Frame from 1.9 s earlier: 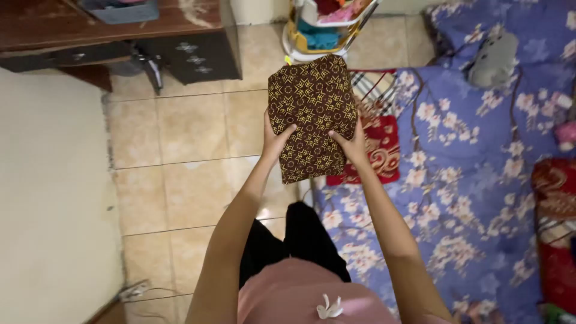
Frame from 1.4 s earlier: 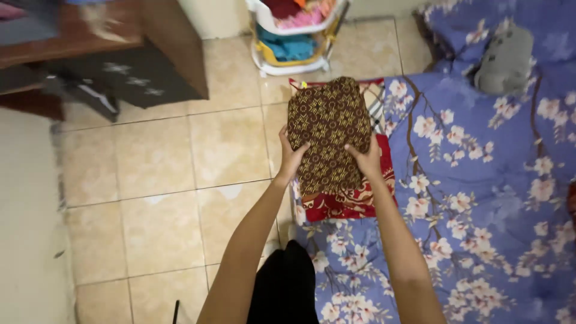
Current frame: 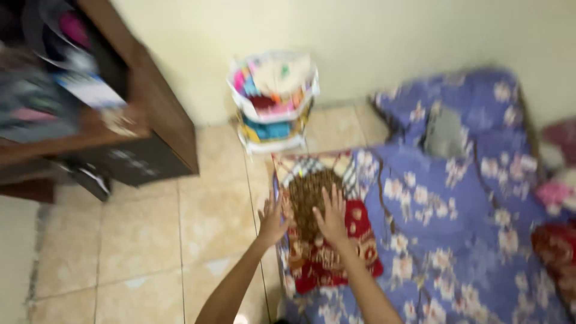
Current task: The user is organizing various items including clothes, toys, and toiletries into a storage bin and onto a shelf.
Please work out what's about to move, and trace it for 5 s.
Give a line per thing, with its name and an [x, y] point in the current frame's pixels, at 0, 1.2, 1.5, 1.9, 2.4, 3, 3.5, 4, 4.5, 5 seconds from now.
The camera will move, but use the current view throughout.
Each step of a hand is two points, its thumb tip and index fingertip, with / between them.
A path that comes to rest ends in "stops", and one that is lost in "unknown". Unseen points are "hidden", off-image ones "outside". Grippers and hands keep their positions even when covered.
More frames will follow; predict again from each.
white tiered basket rack: [274, 97] [274, 97] [274, 97] [274, 97] [292, 39] [295, 43] [289, 41] [276, 41] [252, 43] [245, 54]
left hand: [291, 219]/[280, 191] [67, 118]/[27, 72] [122, 78]/[101, 36] [183, 41]/[166, 12] [248, 33]/[233, 16] [254, 51]/[232, 38] [244, 49]/[234, 42] [228, 51]/[220, 45] [205, 58]/[195, 48] [198, 71]/[186, 57]
right hand: [313, 208]/[324, 186] [120, 89]/[110, 48] [175, 59]/[175, 22] [291, 21]/outside [337, 37]/[343, 21] [341, 33]/[345, 19] [335, 34]/[340, 18] [321, 35]/[327, 18] [299, 40]/[303, 23] [290, 54]/[295, 36]

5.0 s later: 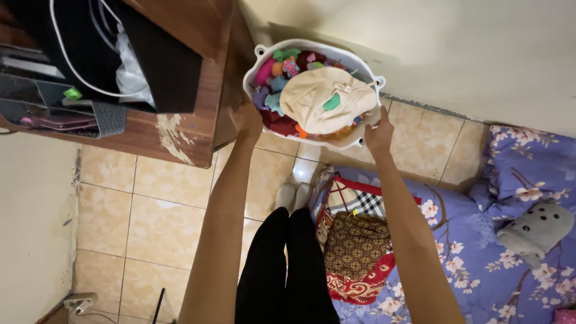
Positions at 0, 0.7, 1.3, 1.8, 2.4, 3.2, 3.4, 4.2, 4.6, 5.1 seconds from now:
white tiered basket rack: [313, 95] [302, 98] [299, 118] stops
cream drawstring bag: [327, 101] [327, 101] [327, 101] [305, 95] [297, 95] [112, 145] [118, 138] [150, 166] stops
left hand: [251, 109]/[241, 88] [245, 101]/[234, 83] [259, 91]/[255, 75] [279, 100]/[269, 79] [263, 112]/[261, 94] [88, 152]/[70, 139] [89, 148]/[86, 131] [203, 171]/[199, 166] [269, 139]/[268, 125] [264, 120]/[273, 110]
right hand: [368, 125]/[384, 104] [352, 118]/[368, 107] [344, 116]/[340, 100] [337, 104]/[335, 90] [338, 101]/[331, 90] [152, 138]/[127, 138] [156, 137]/[133, 136] [274, 125]/[267, 118] [327, 131]/[327, 119] [308, 110]/[311, 98]

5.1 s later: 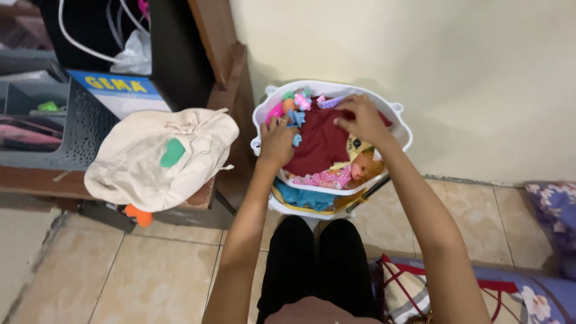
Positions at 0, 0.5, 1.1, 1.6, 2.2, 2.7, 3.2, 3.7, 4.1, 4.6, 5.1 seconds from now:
small maroon shirt: [321, 141] [321, 141] [321, 141] [321, 141] [321, 141] [321, 141] [321, 141] [311, 132] [314, 127] [319, 123] [328, 113]
bunch of small colorful toys: [292, 110] [298, 108] [299, 105] [292, 108] [276, 110] [273, 117] [289, 103] [290, 105] [290, 103] [292, 102] [292, 96]
left hand: [288, 146]/[297, 132] [290, 126]/[291, 109] [296, 113]/[297, 96] [280, 113]/[276, 100] [265, 122]/[269, 113] [265, 123]/[266, 111] [270, 120]/[275, 98] [286, 118]/[294, 111] [280, 118]/[287, 111] [287, 120]/[289, 107] [286, 118]/[299, 111]
right hand: [337, 124]/[338, 108] [332, 116]/[334, 108] [340, 126]/[336, 121] [303, 102]/[301, 92] [279, 103]/[272, 95] [279, 114]/[274, 108] [310, 132]/[304, 101] [333, 116]/[333, 112] [351, 105]/[347, 104] [357, 95]/[356, 99] [371, 68]/[383, 78]

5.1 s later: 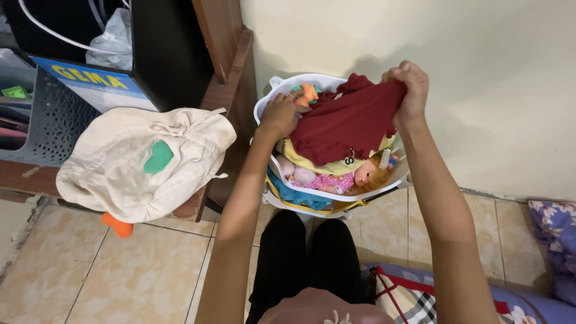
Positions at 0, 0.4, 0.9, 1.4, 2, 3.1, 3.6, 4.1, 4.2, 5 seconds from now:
small maroon shirt: [347, 120] [358, 111] [384, 92] [357, 130] [355, 101] [377, 66] outside hidden hidden hidden
bunch of small colorful toys: [305, 95] [303, 96] [302, 98] [281, 92] stops
left hand: [296, 118]/[310, 111] [295, 121]/[306, 115] [295, 122]/[302, 118] [334, 132]/[340, 112] [317, 84]/[322, 73] [382, 24]/[378, 1] outside unknown
right hand: [395, 72]/[408, 83] [430, 48]/[435, 68] [481, 12]/[472, 39] [372, 88]/[362, 89] [403, 73]/[394, 61] [399, 24]/[396, 27] outside unknown

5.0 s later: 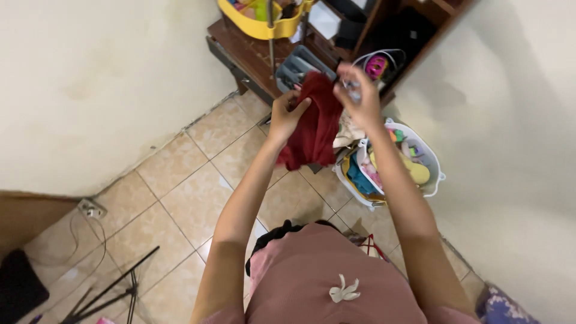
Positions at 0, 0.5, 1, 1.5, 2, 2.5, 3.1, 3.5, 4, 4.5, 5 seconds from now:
small maroon shirt: [314, 121] [306, 101] [282, 73] [267, 42] [290, 39] [294, 46] [291, 49] [289, 49] [307, 49] [295, 46] [285, 28]
left hand: [309, 100]/[306, 100] [320, 110]/[305, 78] [267, 54]/[266, 52] [247, 31]/outside [234, 13]/outside [256, 4]/outside outside [239, 2]/[253, 2] [253, 20]/[244, 14] [293, 13]/[291, 17] outside
right hand: [335, 85]/[340, 68] [313, 96]/[320, 92] [299, 37]/[304, 48] [293, 50]/[298, 24] [355, 45]/[352, 37] [356, 42]/[364, 34] [359, 56]/[345, 56] [351, 59]/[353, 56] [356, 29]/[366, 33] [312, 17]/[316, 19] [305, 18]/outside

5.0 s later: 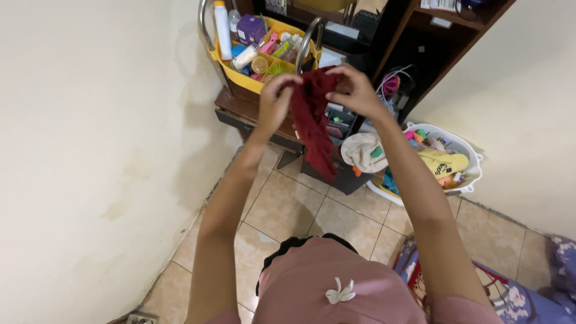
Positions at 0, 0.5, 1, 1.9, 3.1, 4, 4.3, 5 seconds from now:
small maroon shirt: [313, 112] [297, 122] [261, 135] [235, 158] [321, 191] [335, 228] [351, 207] [355, 207]
left hand: [290, 88]/[298, 82] [243, 122]/[259, 123] [244, 135]/[245, 114] [228, 142]/[217, 126] [327, 179]/[332, 145] [348, 218]/[373, 203] [374, 205]/[386, 197] [362, 202]/[384, 194]
right hand: [327, 97]/[326, 76] [346, 90]/[337, 96] [264, 134]/[255, 103] [247, 120]/[235, 116] [323, 208]/[354, 176] [355, 216]/[364, 202] [355, 221]/[375, 221] [372, 217]/[376, 216]

